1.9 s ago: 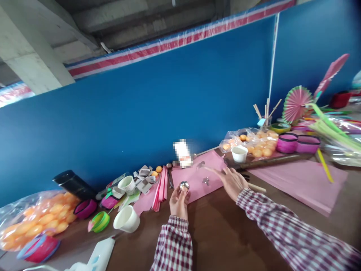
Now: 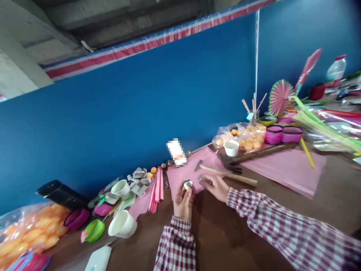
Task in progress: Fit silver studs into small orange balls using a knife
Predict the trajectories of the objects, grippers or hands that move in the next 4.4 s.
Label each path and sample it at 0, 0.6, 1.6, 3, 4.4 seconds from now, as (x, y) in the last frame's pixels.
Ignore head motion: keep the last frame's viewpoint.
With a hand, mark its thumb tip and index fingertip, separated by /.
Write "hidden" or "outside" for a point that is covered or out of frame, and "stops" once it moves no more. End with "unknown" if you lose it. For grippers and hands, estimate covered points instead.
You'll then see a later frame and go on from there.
left hand: (189, 189)/(185, 180) (198, 190)/(192, 183) stops
right hand: (201, 182)/(201, 185) (200, 180)/(199, 182) (198, 187)/(199, 190) stops

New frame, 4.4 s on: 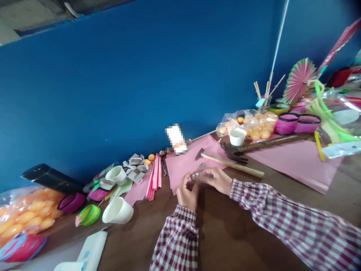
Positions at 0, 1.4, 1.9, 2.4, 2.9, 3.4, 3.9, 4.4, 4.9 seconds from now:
right hand: (199, 179)/(200, 182) (199, 180)/(201, 183) (199, 179)/(201, 182) (199, 180)/(200, 182) (200, 181)/(199, 182) (200, 180)/(200, 180) (199, 181)/(197, 173) stops

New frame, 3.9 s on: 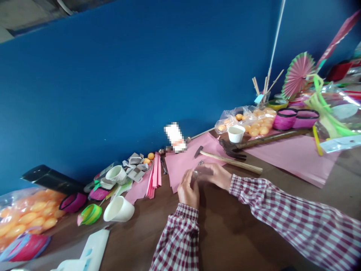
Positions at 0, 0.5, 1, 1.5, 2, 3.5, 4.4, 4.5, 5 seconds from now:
small wooden-handled hammer: (226, 160) (226, 160) (226, 160) (226, 160) (226, 160) (210, 169) stops
orange ball with silver studs: (195, 174) (195, 174) (195, 174) (194, 174) (194, 174) (177, 174) stops
left hand: (196, 180)/(196, 168) (194, 181)/(195, 168) (196, 180)/(194, 168) (194, 175)/(192, 169) (189, 174)/(190, 168) (181, 175)/(177, 170) stops
right hand: (198, 178)/(196, 170) (199, 178)/(195, 170) (198, 175)/(195, 170) (198, 177)/(194, 169) (198, 177)/(194, 169) (211, 171)/(196, 162) (209, 172)/(195, 164) (208, 172)/(195, 163) (209, 169)/(196, 161)

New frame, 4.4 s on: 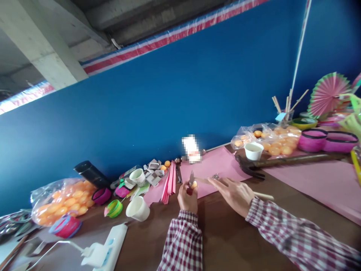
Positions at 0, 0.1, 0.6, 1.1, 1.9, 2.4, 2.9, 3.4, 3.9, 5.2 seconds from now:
small wooden-handled hammer: (225, 185) (225, 183) (225, 183) (241, 174) stops
orange ball with silver studs: (193, 184) (192, 185) (193, 185) (201, 186) (205, 187) stops
left hand: (195, 187)/(190, 180) (195, 187)/(190, 180) (196, 187)/(192, 181) (204, 189)/(198, 181) (209, 190)/(203, 181) stops
right hand: (223, 186)/(210, 176) (222, 186)/(210, 175) (224, 183)/(211, 173) (232, 171)/(221, 162) (221, 175)/(219, 178) (213, 183)/(213, 185) (210, 186)/(211, 190) (210, 186)/(212, 190) (210, 187)/(212, 192) (209, 188)/(208, 184)

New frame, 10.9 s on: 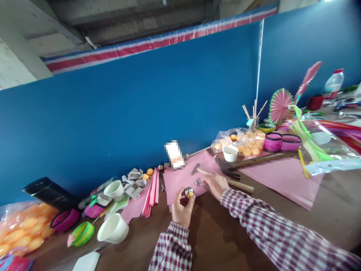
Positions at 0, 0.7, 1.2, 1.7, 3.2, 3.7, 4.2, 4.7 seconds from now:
orange ball with silver studs: (189, 193) (189, 193) (189, 193) (189, 193) (190, 194) (190, 194) (185, 192) (181, 192)
left hand: (193, 196)/(187, 187) (193, 196)/(187, 187) (193, 196)/(186, 187) (194, 198)/(188, 187) (192, 200)/(189, 189) (192, 200)/(190, 189) (191, 196)/(184, 186) (180, 190)/(180, 186)
right hand: (202, 183)/(203, 184) (203, 183)/(201, 186) (197, 189)/(196, 191) (193, 193)/(194, 196) (195, 195)/(195, 198) (194, 195)/(195, 197) (196, 187)/(196, 189) (215, 178)/(209, 174)

